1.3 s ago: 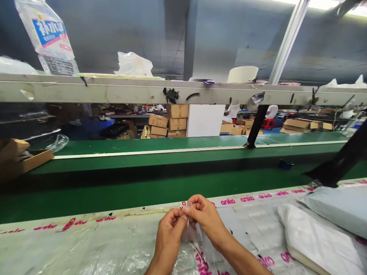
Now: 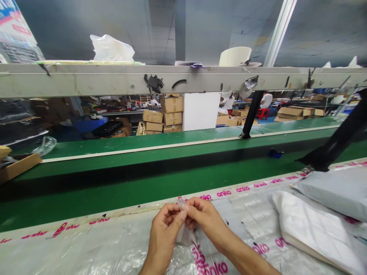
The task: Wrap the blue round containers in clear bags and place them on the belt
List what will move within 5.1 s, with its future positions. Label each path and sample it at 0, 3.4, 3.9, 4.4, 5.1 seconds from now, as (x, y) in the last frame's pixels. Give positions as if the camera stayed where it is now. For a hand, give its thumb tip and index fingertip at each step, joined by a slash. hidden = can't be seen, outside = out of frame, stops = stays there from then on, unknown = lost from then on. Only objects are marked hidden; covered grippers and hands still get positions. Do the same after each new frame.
small clear plastic bag: (184, 225) (183, 206) (179, 202) (185, 207) (181, 205)
left hand: (187, 210)/(183, 211) (175, 218)/(180, 205) unknown
right hand: (182, 204)/(186, 214) (192, 212)/(180, 199) (173, 220)/(170, 203) (193, 208)/(188, 195) (198, 212)/(186, 204)

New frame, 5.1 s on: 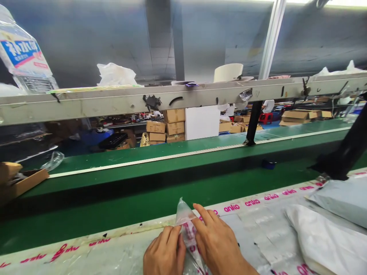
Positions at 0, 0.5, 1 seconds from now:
small clear plastic bag: (186, 222) (186, 216) (190, 229)
right hand: (205, 231)/(192, 221) (191, 226)/(190, 222) (200, 219)/(193, 214)

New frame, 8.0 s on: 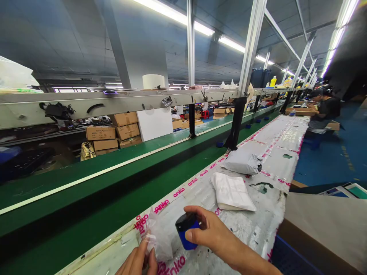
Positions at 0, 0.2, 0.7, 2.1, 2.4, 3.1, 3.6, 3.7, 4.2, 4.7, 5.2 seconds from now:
small clear plastic bag: hidden hidden hidden (164, 245) (165, 248) (142, 264) (151, 264) (152, 263) (145, 266) outside outside
blue round container with black lid: (188, 231) (189, 228) (185, 254) (177, 241) (179, 241) (142, 256) (151, 265) (153, 266) (143, 271) outside outside
right hand: (188, 235)/(184, 211) (187, 238)/(183, 208) outside/(177, 233) (176, 258)/(174, 229) (176, 262)/(177, 233) (148, 238)/(147, 235) (158, 249)/(155, 236) (155, 253)/(155, 237) (163, 234)/(154, 233) (135, 271)/outside (137, 271)/(128, 274)

